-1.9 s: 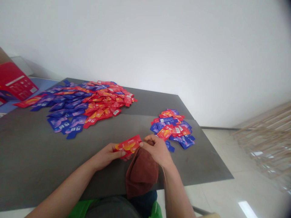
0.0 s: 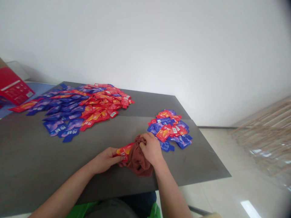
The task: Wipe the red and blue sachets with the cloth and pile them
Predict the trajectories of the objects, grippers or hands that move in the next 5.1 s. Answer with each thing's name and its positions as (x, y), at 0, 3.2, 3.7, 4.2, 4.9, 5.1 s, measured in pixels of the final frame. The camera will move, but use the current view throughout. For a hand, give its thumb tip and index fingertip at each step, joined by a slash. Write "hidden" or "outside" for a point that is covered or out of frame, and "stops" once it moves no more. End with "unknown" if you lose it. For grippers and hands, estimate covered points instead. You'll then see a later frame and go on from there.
brown cloth: (139, 160) hidden hidden hidden (112, 166) (125, 153)
red sachet: (126, 151) (152, 124) stops
blue sachet: hidden (53, 116) (55, 119) (59, 122) (106, 149) (109, 149)
left hand: (126, 158)/(127, 163) (53, 121)/(50, 121) unknown

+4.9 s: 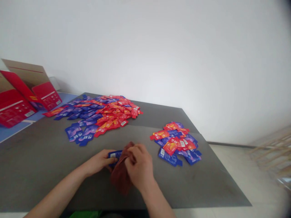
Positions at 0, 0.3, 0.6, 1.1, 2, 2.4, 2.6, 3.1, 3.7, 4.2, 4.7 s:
brown cloth: (121, 173) (133, 162) (130, 163) (129, 164) (129, 168) (129, 176) (140, 186) (134, 183) (128, 153) (129, 146) (117, 156)
blue sachet: (116, 156) (120, 156) (119, 153) (118, 156) (112, 151) (115, 159) (118, 159) (120, 155) (116, 150) (114, 156) (119, 149)
left hand: (120, 159)/(121, 161) (120, 161)/(120, 162) (121, 160)/(122, 161) (120, 161)/(120, 164) (111, 155)/(114, 153) (112, 155)/(114, 159) (114, 156)/(113, 161) (110, 157)/(118, 156) (116, 159)/(120, 158) stops
right hand: (132, 154)/(129, 151) (140, 148)/(137, 146) (136, 152)/(133, 150) (135, 153)/(133, 152) (130, 152)/(127, 140) (129, 156)/(126, 155) (132, 155)/(133, 160) (132, 153)/(135, 159) (122, 160)/(124, 149) (122, 152)/(116, 148) (113, 163)/(108, 160)

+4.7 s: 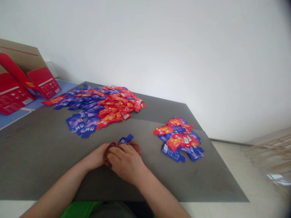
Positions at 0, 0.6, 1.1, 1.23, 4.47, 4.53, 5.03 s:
brown cloth: (121, 151) (126, 156) (122, 156) (132, 151) hidden hidden hidden
blue sachet: (123, 143) (122, 144) (123, 144) (121, 149) (173, 125) stops
left hand: (121, 154)/(123, 153) (120, 157)/(122, 157) (120, 158)/(122, 157) (120, 157)/(122, 156) (73, 122)/(69, 122) (73, 125)/(68, 123) (72, 120)/(66, 119)
right hand: (117, 157)/(113, 154) (122, 154)/(119, 151) (117, 160)/(115, 158) (132, 143)/(129, 141) unknown

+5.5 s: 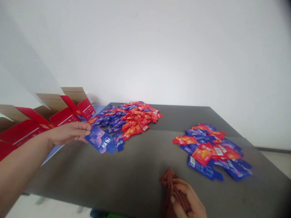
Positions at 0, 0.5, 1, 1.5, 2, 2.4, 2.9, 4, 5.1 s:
brown cloth: (172, 193) (170, 204) (174, 184) (186, 185) (183, 182) (185, 184) (178, 182) (189, 195) (167, 177)
blue sachet: (100, 140) (148, 157) (154, 166) (155, 167) (156, 167) (156, 167) (155, 167) (154, 171) (151, 153)
left hand: (96, 131)/(92, 135) (142, 152)/(139, 153) (147, 161)/(145, 164) (147, 162)/(145, 166) (147, 162)/(146, 166) (148, 162)/(146, 166) (148, 162)/(145, 166) (143, 176)/(148, 166) (149, 161)/(147, 162)
right hand: (174, 196)/(173, 188) (174, 203)/(173, 192) (168, 164)/(166, 164) (174, 163)/(172, 163) (168, 162)/(167, 161) (175, 162)/(172, 162) (170, 164)/(168, 165) (179, 182)/(179, 181) (157, 169)/(156, 165)

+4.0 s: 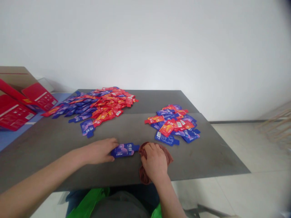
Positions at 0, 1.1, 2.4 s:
brown cloth: (152, 161) (133, 151) (139, 137)
blue sachet: (124, 150) (123, 135) (123, 138)
left hand: (113, 156)/(119, 147) (120, 143)/(119, 144) (121, 141)/(118, 147)
right hand: (146, 154)/(145, 153) (124, 147)/(123, 143) (134, 127)/(133, 128)

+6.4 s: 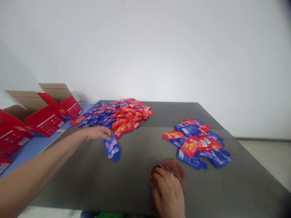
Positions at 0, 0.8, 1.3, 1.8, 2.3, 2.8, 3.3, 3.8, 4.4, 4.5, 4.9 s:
brown cloth: (167, 177) (157, 177) (135, 175) (149, 169) (158, 169) (160, 169) (165, 167) (171, 173) stops
blue sachet: (112, 147) (127, 163) (124, 156) (128, 161) (132, 161) (134, 162) (135, 162) (136, 165) (137, 164) (137, 164) (138, 161)
left hand: (110, 140)/(108, 140) (127, 155)/(123, 154) (124, 155)/(120, 157) (125, 158)/(122, 159) (126, 158)/(123, 160) (127, 159)/(124, 161) (127, 158)/(124, 161) (121, 165)/(119, 167) unknown
right hand: (157, 183)/(152, 175) (138, 169)/(137, 171) (124, 167)/(124, 166) (136, 158)/(136, 160) (145, 159)/(144, 161) (147, 157)/(146, 159) (153, 158)/(152, 160) (163, 163)/(162, 162) stops

